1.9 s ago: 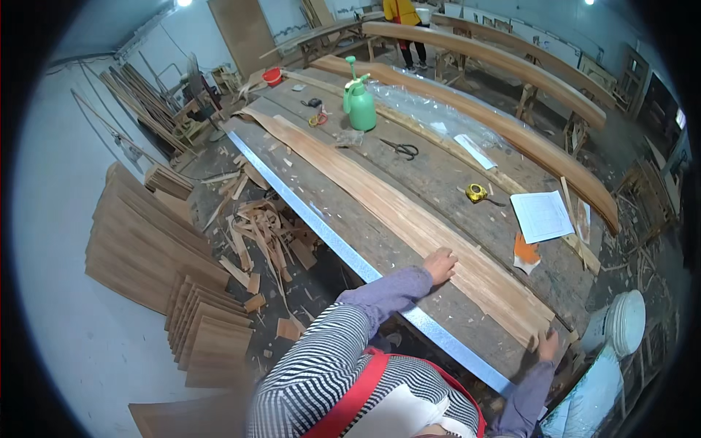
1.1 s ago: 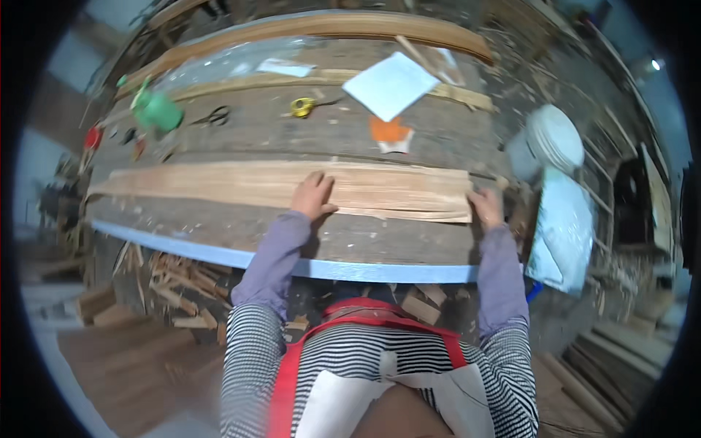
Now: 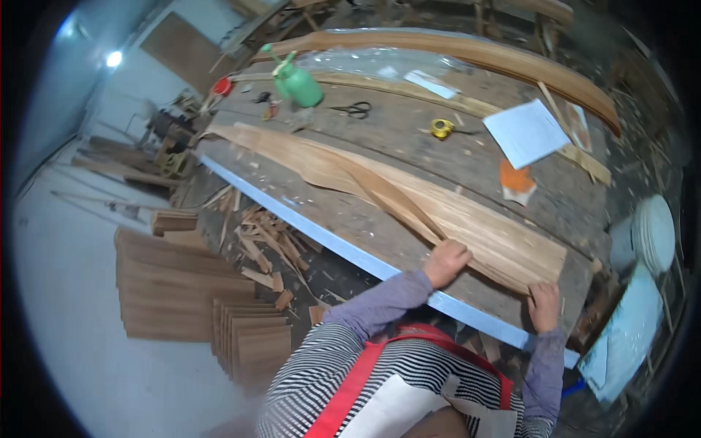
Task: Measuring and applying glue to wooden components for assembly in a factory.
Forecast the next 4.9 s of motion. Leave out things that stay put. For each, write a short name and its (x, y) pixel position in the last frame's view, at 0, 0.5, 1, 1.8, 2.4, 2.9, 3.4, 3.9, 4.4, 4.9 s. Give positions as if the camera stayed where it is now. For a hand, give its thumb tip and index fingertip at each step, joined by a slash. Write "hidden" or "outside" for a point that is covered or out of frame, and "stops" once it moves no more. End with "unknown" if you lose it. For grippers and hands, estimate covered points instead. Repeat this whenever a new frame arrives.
long wood veneer strip: (383, 195) (364, 201) (387, 235) (400, 209) (390, 205) (424, 237) (388, 202) (375, 219) (372, 255) (380, 259)
left hand: (464, 263)/(469, 255) (442, 280)/(446, 270) (429, 286)/(436, 279) (481, 267)/(478, 261) (402, 217)/(407, 213) (400, 221)/(407, 218) (386, 215)/(393, 211) (327, 220)/(340, 214) (296, 218)/(289, 204) (320, 238)/(322, 240)
right hand: (532, 297)/(532, 289) (543, 288)/(545, 275) (528, 314)/(534, 300) (573, 284)/(577, 272) (576, 319)/(580, 305) (561, 337)/(567, 333) (577, 340)/(584, 335) (573, 348)/(585, 338) (547, 358)/(557, 357) (568, 360)/(583, 362)

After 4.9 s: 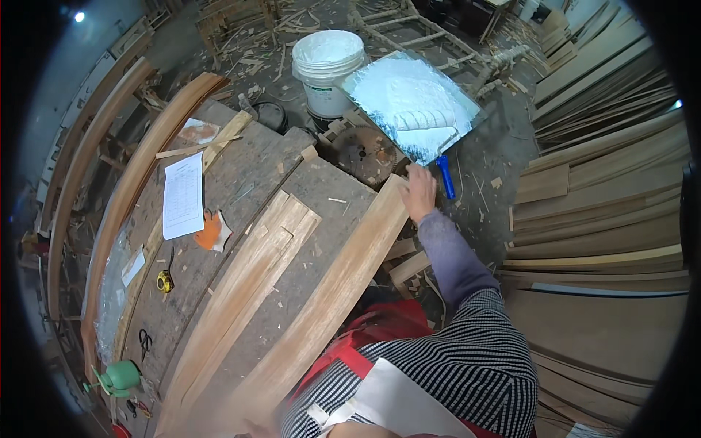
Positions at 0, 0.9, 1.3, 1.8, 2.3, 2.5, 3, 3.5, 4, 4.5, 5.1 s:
long wood veneer strip: (283, 361) (285, 357) (283, 359) (283, 360) (281, 363) (281, 363) (282, 370) (264, 392) (234, 414) (225, 433) outside
left hand: (245, 418)/(247, 416) (235, 418)/(233, 406) (231, 422)/(236, 406) (235, 417)/(240, 402) (235, 419)/(236, 405) (233, 421)/(234, 407) (255, 415)/(249, 408) (255, 413)/(250, 403) outside/(213, 435) outside outside
right hand: (401, 190)/(408, 170) (370, 220)/(383, 195) (394, 204)/(404, 183) (399, 206)/(402, 186) unknown

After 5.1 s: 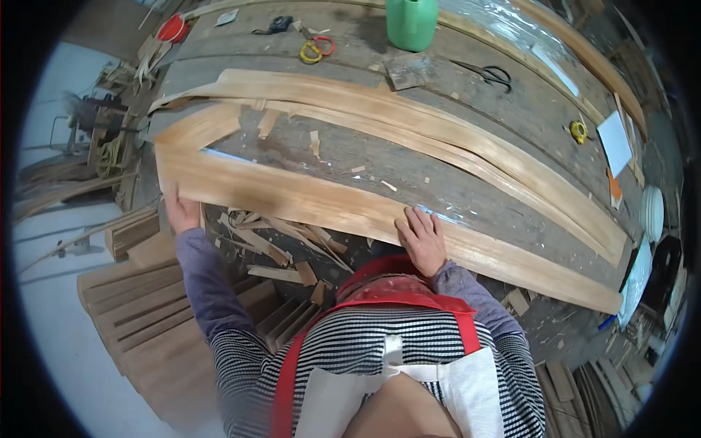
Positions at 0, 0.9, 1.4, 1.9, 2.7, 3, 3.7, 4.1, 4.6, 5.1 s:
long wood veneer strip: (367, 216) (280, 183) (303, 182) (293, 181) (291, 188) (298, 182) stops
black tape measure: (280, 24) (280, 24) (280, 24) (280, 24) (280, 24) (279, 26) (213, 149) (242, 176) (288, 217) (302, 198)
left hand: (175, 183)/(175, 171) (172, 161)/(170, 154) (196, 160)/(198, 161) (186, 148)/(176, 141) (186, 154)/(174, 151) (219, 194)/(207, 179) (202, 169)/(206, 161) (207, 201)/(213, 196) (158, 147)/(160, 148) (212, 167)/(201, 162)
right hand: (404, 240)/(400, 222) (250, 181)/(241, 166) (257, 181)/(246, 166) (258, 182)/(248, 167) (272, 119)/(277, 113) (276, 33)/(292, 21) (215, 163)/(226, 133) (199, 201)/(208, 194) (283, 209)/(288, 211) (294, 190)/(299, 191)

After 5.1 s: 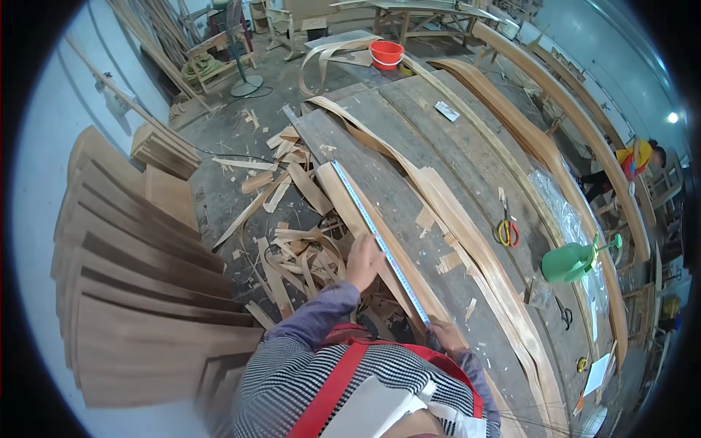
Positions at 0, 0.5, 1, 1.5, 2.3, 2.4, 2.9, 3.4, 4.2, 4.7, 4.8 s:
black tape measure: (435, 339) (431, 333) (469, 388) outside outside outside outside outside outside hidden hidden
left hand: (382, 254)/(371, 236) (412, 290)/(399, 271) (403, 283)/(390, 267) (412, 272)/(398, 257) outside/(508, 434) outside/(508, 433) outside/(507, 427) (483, 434)/(500, 420) (499, 435)/(490, 428) (510, 419)/(508, 410) (509, 414)/(505, 412)
right hand: (430, 328)/(427, 328) (428, 317)/(424, 316) (469, 381)/(466, 374) outside outside outside outside outside unknown

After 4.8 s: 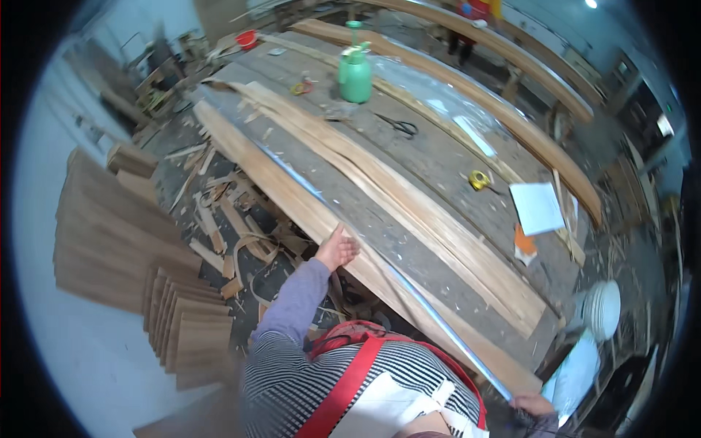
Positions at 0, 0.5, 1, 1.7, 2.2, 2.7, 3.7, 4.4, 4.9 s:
black tape measure: (526, 414) (477, 371) (452, 352) (408, 294) (344, 226) (343, 227) (334, 196) (410, 148) (410, 148)
flat rectangular scraper: (340, 111) (340, 111) (340, 111) (340, 111) (340, 111) (340, 111) (340, 111) (347, 108) (383, 265)
left hand: (338, 223)/(355, 238) (373, 225)/(392, 230) (336, 182)/(347, 188) (301, 196)/(311, 208) (310, 179)/(320, 188) (248, 128)/(254, 130) (337, 179)/(344, 177) (343, 107)/(345, 105) (374, 248)/(377, 253)
right hand: (512, 403)/(509, 404) (463, 357)/(460, 355) (438, 331)/(432, 336) (390, 269)/(390, 278) (330, 203)/(329, 214) (333, 220)/(338, 228) (331, 179)/(336, 186) (407, 162)/(420, 173) (393, 262)/(396, 254)

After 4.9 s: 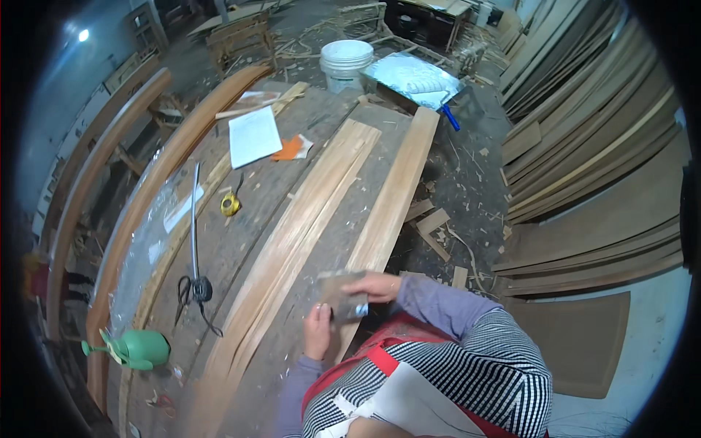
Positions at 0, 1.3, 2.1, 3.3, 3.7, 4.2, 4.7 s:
flat rectangular scraper: (343, 296) (417, 141) (426, 104) (389, 205) (388, 197) (398, 187) (367, 293)
left hand: (328, 309)/(330, 304) (372, 264)/(371, 241) unknown
right hand: (342, 287)/(331, 286) (415, 143)/(420, 135) (433, 108)/(430, 98) (390, 208)/(394, 193) (382, 217)/(381, 202) (390, 206)/(394, 191) (375, 298)/(372, 281)

